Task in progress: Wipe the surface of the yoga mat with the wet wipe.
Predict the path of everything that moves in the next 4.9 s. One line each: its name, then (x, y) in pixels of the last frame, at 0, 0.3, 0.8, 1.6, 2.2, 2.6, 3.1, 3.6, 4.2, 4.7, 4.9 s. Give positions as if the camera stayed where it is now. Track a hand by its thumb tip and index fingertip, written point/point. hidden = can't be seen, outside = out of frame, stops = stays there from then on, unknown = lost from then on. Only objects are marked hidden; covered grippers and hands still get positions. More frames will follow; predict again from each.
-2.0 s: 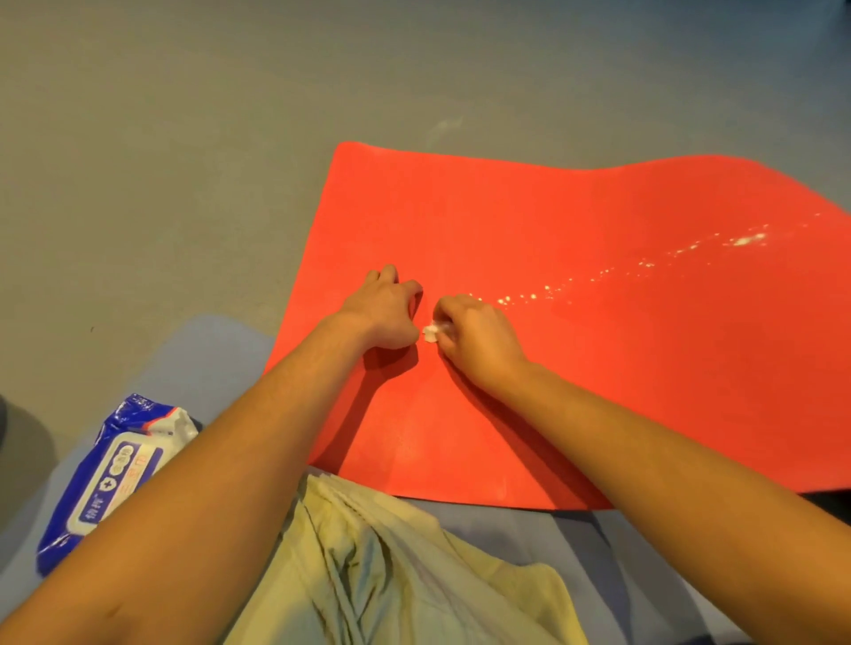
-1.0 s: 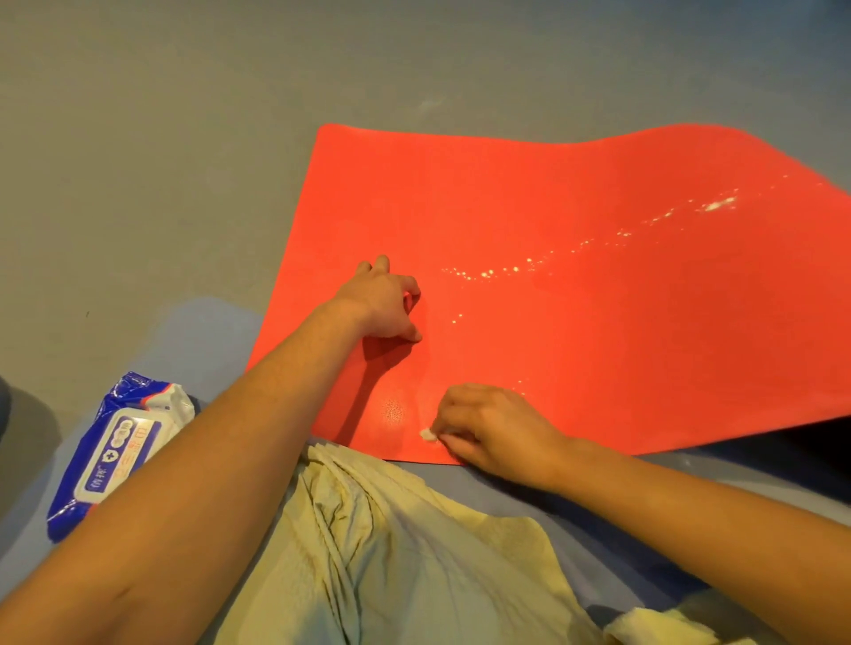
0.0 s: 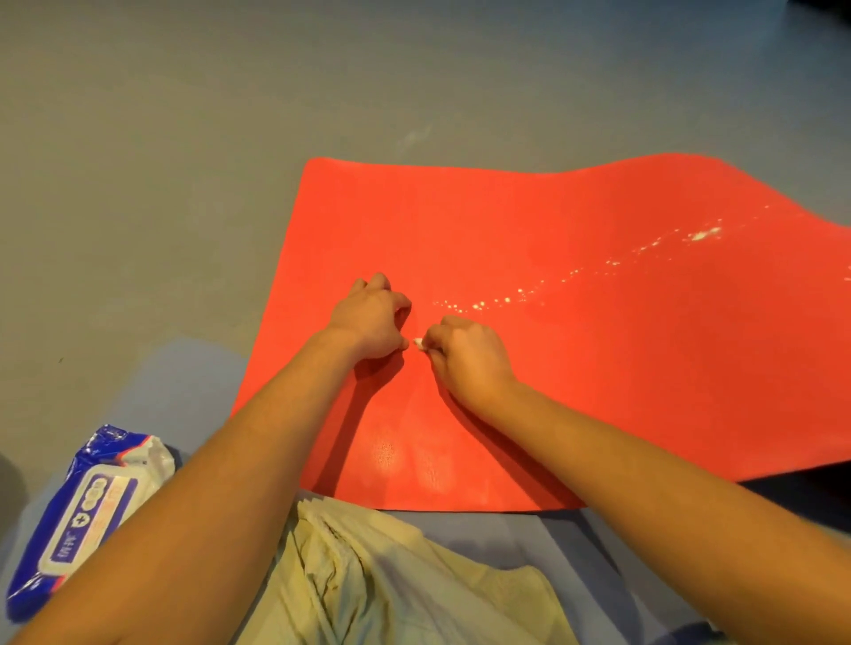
small white wet wipe: (420, 343) (421, 334) (421, 320) (425, 261) (433, 242) (433, 197) (433, 187) (434, 198) (431, 222) (437, 224) (441, 270)
left hand: (409, 342)/(407, 304) (405, 338)/(405, 307) (403, 319)/(403, 298) (431, 313)/(416, 279) (432, 311)/(415, 277) (434, 311)/(416, 278) (433, 309)/(416, 280) (433, 308)/(420, 271) (434, 308)/(419, 270) (432, 312)/(420, 269) (427, 318)/(417, 269)
right hand: (428, 347)/(428, 348) (430, 339)/(431, 341) (432, 331)/(434, 332) (431, 267)/(440, 272) (436, 245)/(434, 241) (436, 201)/(435, 201) (435, 188)/(441, 191) (438, 198)/(442, 203) (438, 226)/(441, 228) (447, 230)/(445, 232) (450, 275)/(450, 275)

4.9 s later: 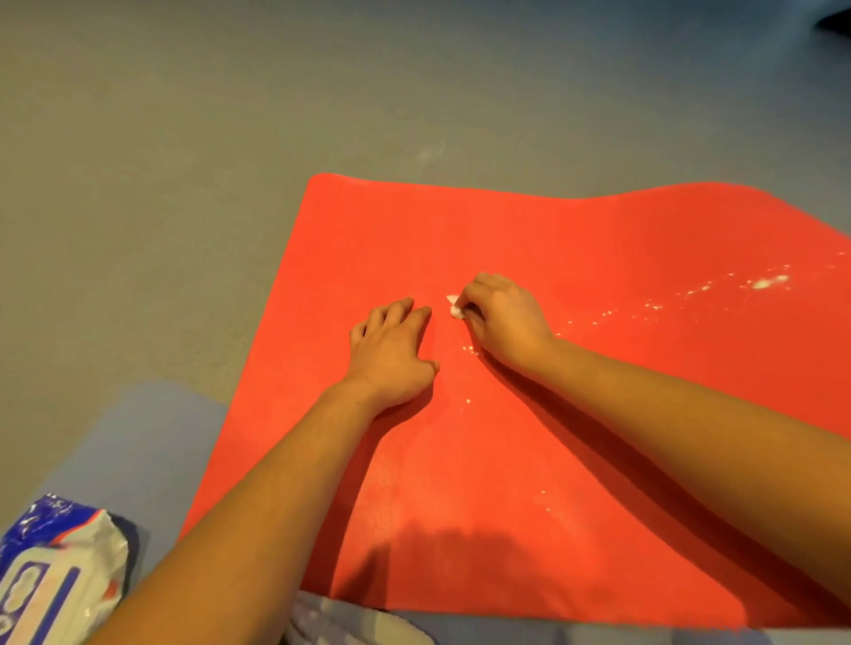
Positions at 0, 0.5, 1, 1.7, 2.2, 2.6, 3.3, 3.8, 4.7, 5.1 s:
small white wet wipe: (455, 307) (460, 311) (465, 379) (476, 439) (487, 589) (488, 531) (501, 511) (491, 357) (482, 359) (481, 301)
left hand: (437, 363)/(428, 305) (438, 365)/(426, 312) (439, 368)/(432, 334) (453, 433)/(437, 371) (455, 571)/(438, 463) (462, 604)/(451, 461) (476, 480)/(467, 400) (467, 458)/(468, 367) (467, 411)/(463, 316) (465, 402)/(461, 308)
right hand: (465, 314)/(465, 314) (476, 317)/(467, 318) (483, 384)/(474, 387) (491, 444)/(481, 443) (506, 597)/(503, 602) (503, 537)/(499, 541) (510, 508)/(511, 507) (499, 360)/(499, 359) (496, 360)/(495, 354) (497, 306)/(492, 301)

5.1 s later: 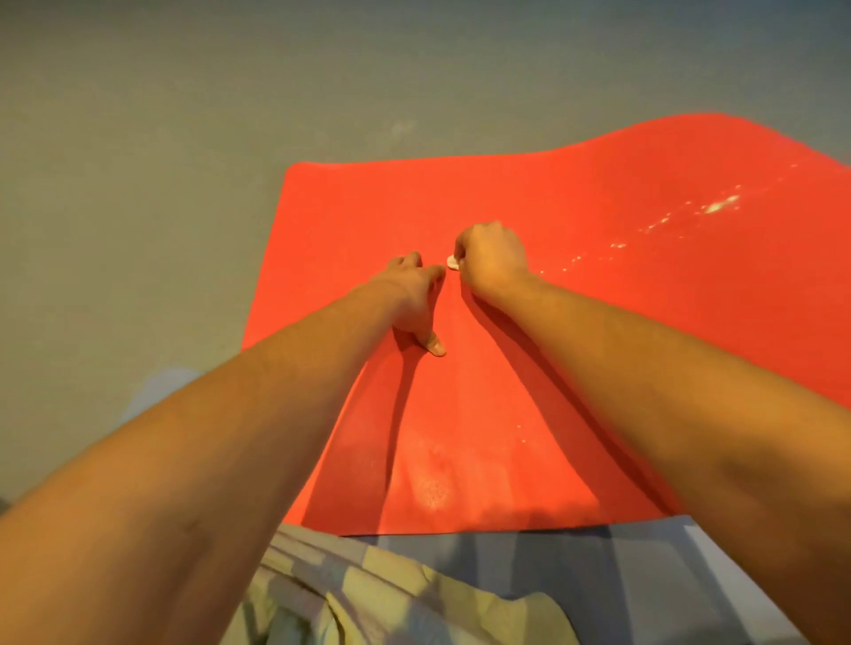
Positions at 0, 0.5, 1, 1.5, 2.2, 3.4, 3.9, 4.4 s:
small white wet wipe: (453, 262) (449, 272) (440, 189) (452, 188) (455, 189) (471, 261) (478, 308) (496, 427)
left hand: (444, 356)/(437, 271) (446, 335)/(431, 243) (444, 328)/(428, 236) (460, 265)/(432, 241) (460, 263)/(441, 229) (442, 268)/(438, 258) (454, 315)/(447, 294) (489, 463)/(470, 409)
right hand: (468, 264)/(464, 261) (452, 269)/(459, 269) (446, 188)/(454, 185) (457, 186)/(465, 183) (461, 188)/(468, 189) (484, 266)/(478, 267) (487, 305)/(489, 306) (510, 428)/(503, 421)

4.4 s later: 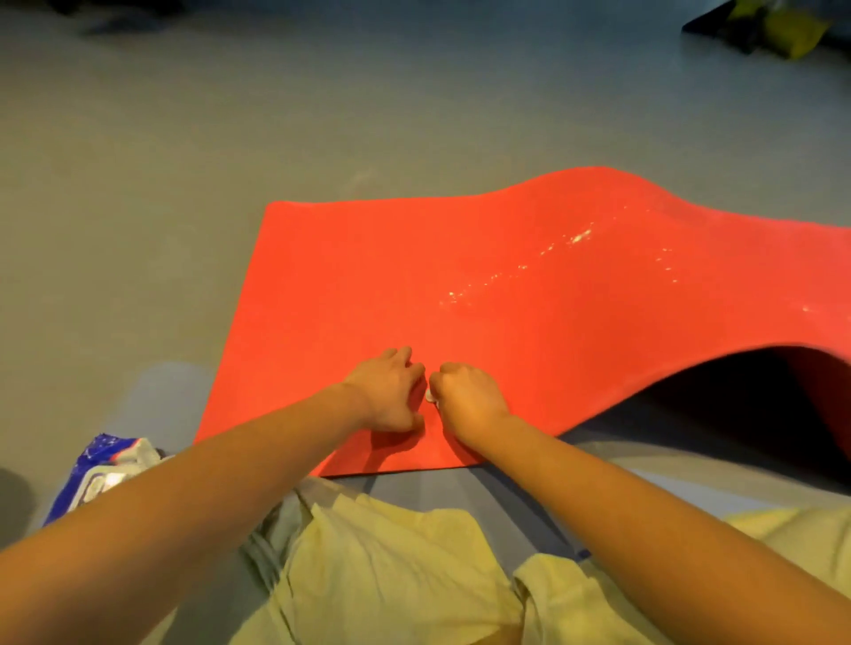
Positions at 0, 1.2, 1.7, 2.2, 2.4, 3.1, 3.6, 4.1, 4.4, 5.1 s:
small white wet wipe: (429, 395) (448, 383) (460, 378) (496, 376) (511, 376) (570, 374) (476, 362) (441, 317) (435, 344) (440, 324)
red yoga mat: (512, 319) (537, 307) (536, 310) (612, 295) (624, 307) (594, 287) (587, 295) (548, 300) stops
left hand: (423, 421)/(410, 384) (411, 404)/(416, 375) (382, 375)/(405, 345) (499, 393)/(516, 379) (488, 403)/(511, 384) (456, 398)/(476, 377) (472, 418)/(462, 418) (442, 397)/(424, 331) (422, 366)/(425, 311) (417, 338)/(428, 287)
right hand: (439, 394)/(435, 392) (463, 388)/(457, 380) (486, 399)/(477, 382) (609, 395)/(597, 373) (606, 412)/(594, 383) (595, 385)/(584, 367) (476, 367)/(491, 374) (447, 325)/(445, 323) (442, 349)/(439, 350) (453, 333)/(442, 332)

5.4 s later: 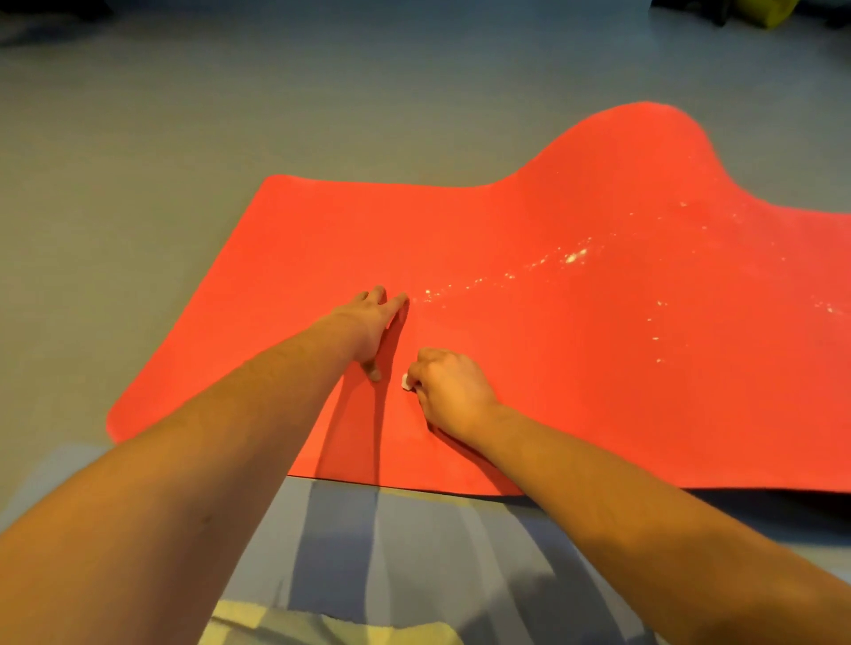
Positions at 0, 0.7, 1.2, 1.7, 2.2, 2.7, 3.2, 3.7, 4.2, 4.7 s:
small white wet wipe: (407, 382) (404, 335) (409, 280) (418, 257) (420, 255) (425, 232) (427, 241) (430, 185) (428, 238) (427, 267)
left hand: (378, 387)/(400, 294) (385, 390)/(401, 295) (387, 371)/(394, 309) (415, 303)/(410, 270) (405, 285)/(409, 262) (406, 285)/(410, 263) (405, 285)/(408, 264) (406, 283)/(409, 258) (407, 285)/(406, 276) (411, 385)/(399, 321)
right hand: (424, 387)/(409, 387) (418, 337)/(406, 339) (425, 286)/(413, 284) (430, 258)/(420, 256) (431, 256)/(425, 256) (434, 233)/(431, 233) (438, 242)/(432, 242) (436, 190)/(436, 189) (443, 242)/(434, 241) (437, 269)/(432, 268)

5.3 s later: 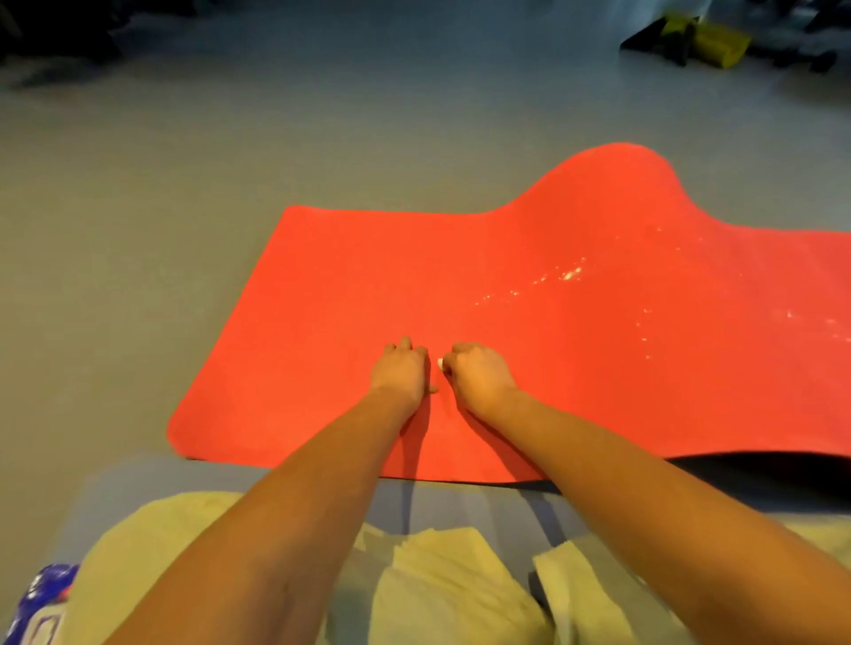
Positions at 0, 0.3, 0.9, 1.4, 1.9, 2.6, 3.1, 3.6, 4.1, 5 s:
small white wet wipe: (441, 363) (444, 372) (444, 374) (438, 391) (444, 404) (448, 441) (453, 368) (458, 339) (460, 346) (463, 274)
left hand: (436, 391)/(420, 360) (433, 434)/(419, 363) (434, 432)/(423, 355) (434, 430)/(423, 350) (433, 431)/(426, 361) (435, 427)/(434, 368) (432, 415)/(435, 346) (440, 384)/(440, 333) (446, 348)/(440, 315) (457, 304)/(450, 290)
right hand: (459, 374)/(456, 377) (462, 385)/(458, 387) (463, 383)/(455, 387) (453, 392)/(442, 393) (458, 406)/(449, 405) (462, 446)/(455, 448) (466, 367)/(457, 367) (472, 340)/(461, 341) (473, 343)/(463, 346) (474, 277)/(466, 275)

